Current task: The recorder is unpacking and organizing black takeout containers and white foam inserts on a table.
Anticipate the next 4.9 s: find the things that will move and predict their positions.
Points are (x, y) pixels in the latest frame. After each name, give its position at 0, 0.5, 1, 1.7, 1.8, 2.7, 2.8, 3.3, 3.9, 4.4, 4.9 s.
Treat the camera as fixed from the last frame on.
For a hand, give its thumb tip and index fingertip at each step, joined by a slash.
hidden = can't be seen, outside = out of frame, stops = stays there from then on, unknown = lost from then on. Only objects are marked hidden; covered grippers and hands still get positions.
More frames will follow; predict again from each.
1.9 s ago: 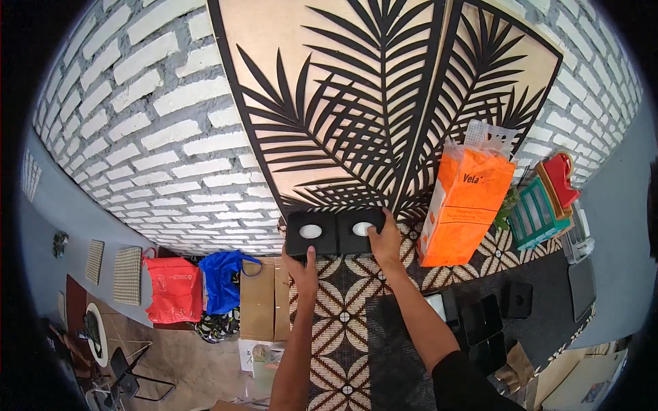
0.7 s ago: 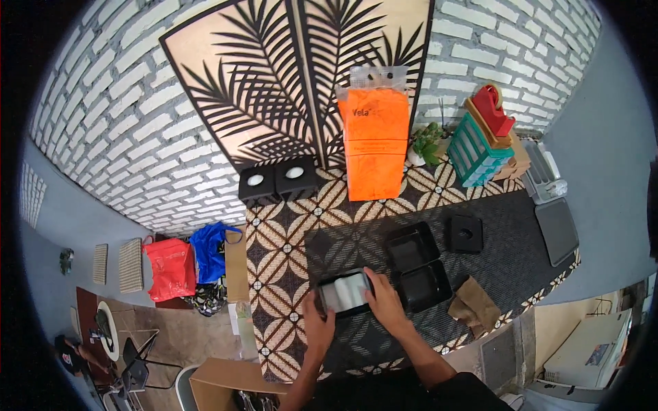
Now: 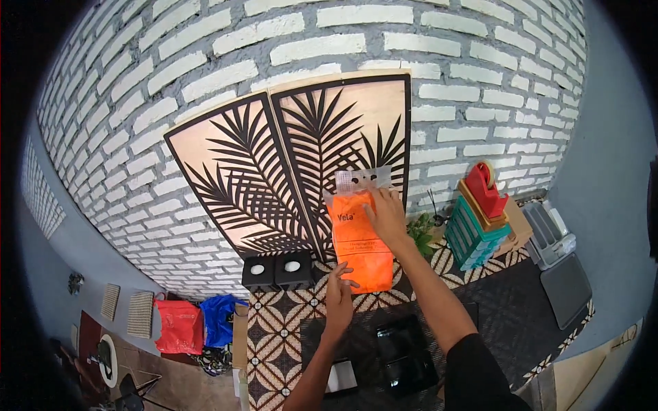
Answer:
orange Vela tissue pack: (361, 238) (374, 296) (378, 312) (382, 307) (383, 308) (385, 310) (384, 311) (385, 309) stops
left hand: (347, 280)/(345, 265) (361, 310)/(336, 278) (365, 326)/(345, 292) (363, 325)/(346, 295) (365, 325)/(346, 293) (371, 327)/(348, 290) stops
right hand: (368, 207)/(369, 188) (392, 330)/(386, 323) (388, 323)/(380, 309) (363, 309)/(364, 301) (366, 308)/(365, 302) (368, 318)/(370, 300) (367, 318)/(369, 302) (368, 309)/(363, 294) (369, 305)/(364, 291) (370, 308)/(364, 295) (369, 314)/(365, 298)

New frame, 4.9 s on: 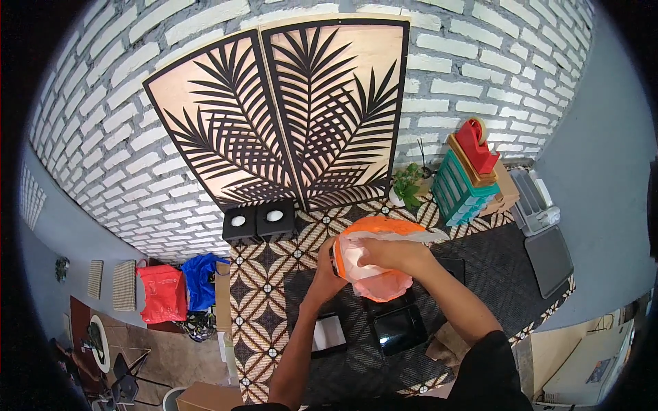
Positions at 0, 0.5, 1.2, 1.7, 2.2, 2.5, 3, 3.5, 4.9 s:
orange Vela tissue pack: (378, 255) (378, 256) (363, 222) (352, 196) stops
white tissue stack: hidden (355, 258) (351, 189) (395, 141) (370, 329) (349, 362) (318, 364) (313, 342) (314, 336)
left hand: (360, 277)/(336, 238) (362, 279)/(337, 237) (352, 236)/(329, 204) (334, 222)/(310, 200) (327, 338)/(343, 324) (335, 362)/(339, 349) (306, 379)/(304, 360) (298, 344)/(298, 338) (306, 330)/(306, 324)
right hand: (360, 265)/(355, 248) (363, 273)/(358, 249) (364, 207)/(352, 179) (402, 136)/(398, 113) (384, 308)/(363, 301) (348, 347)/(342, 337) (351, 365)/(336, 358) (334, 341)/(335, 327) (331, 347)/(327, 329)

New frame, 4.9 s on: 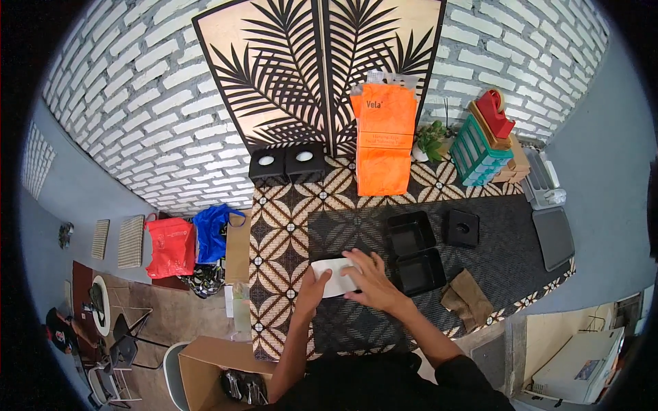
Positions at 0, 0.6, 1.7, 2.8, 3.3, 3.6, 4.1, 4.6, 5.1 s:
white tissue stack: (336, 276) (334, 279) (346, 274) (344, 274) (343, 273) (339, 272) (344, 270) (351, 273) (352, 270)
left hand: (329, 270)/(327, 265) (324, 271)/(326, 268) (341, 270)/(332, 265) (332, 272)/(327, 263) (332, 274)/(328, 268) (327, 278)/(325, 270) (328, 283)/(326, 267) (345, 283)/(348, 261) (345, 283)/(349, 259)
right hand: (352, 288)/(351, 267) (334, 300)/(326, 272) (364, 269)/(366, 258) (345, 295)/(340, 273) (340, 293)/(336, 271) (337, 291)/(334, 270) (336, 284)/(334, 267) (362, 281)/(358, 263) (363, 284)/(356, 261)

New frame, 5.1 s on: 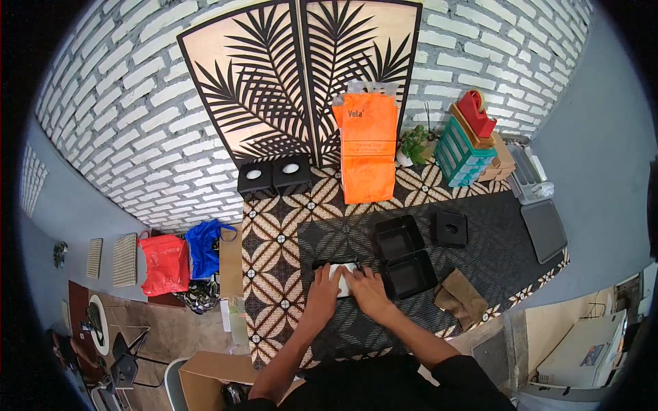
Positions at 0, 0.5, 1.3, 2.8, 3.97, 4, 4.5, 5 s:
white tissue stack: (343, 278) (338, 282) (358, 292) (362, 294) (349, 306) stops
black rectangular tissue box base: (337, 278) (337, 281) (350, 290) (354, 291) (350, 313) stops
black rectangular lid with oval slot: (450, 228) (450, 228) (450, 228) (411, 312) (350, 299) stops
small black square lid: (451, 228) (451, 228) (451, 228) (414, 310) (419, 314) stops
left hand: (337, 291)/(339, 268) (319, 298)/(315, 274) (337, 300)/(334, 284) (362, 288)/(364, 281) (328, 299)/(318, 286) stops
right hand: (355, 292)/(346, 270) (359, 285)/(357, 270) (412, 278)/(411, 274) (428, 305)/(431, 300) (372, 299)/(374, 285) (372, 301)/(374, 285) (368, 306)/(374, 290) (369, 305)/(372, 284)

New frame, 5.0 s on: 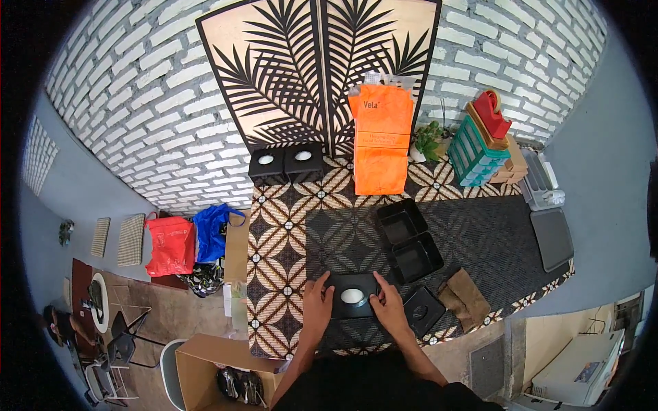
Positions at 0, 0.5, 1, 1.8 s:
white tissue stack: (352, 296) (352, 296) (352, 296) (318, 264)
black rectangular tissue box base: (352, 304) (352, 304) (352, 303) (320, 272)
black rectangular lid with oval slot: (352, 295) (352, 297) (352, 296) (321, 265)
left hand: (331, 288)/(326, 276) (329, 278)/(328, 277) (328, 279)/(330, 276) (294, 250)/(295, 252)
right hand: (372, 297)/(377, 276) (368, 284)/(375, 272) (370, 279)/(373, 274) (344, 252)/(347, 241)

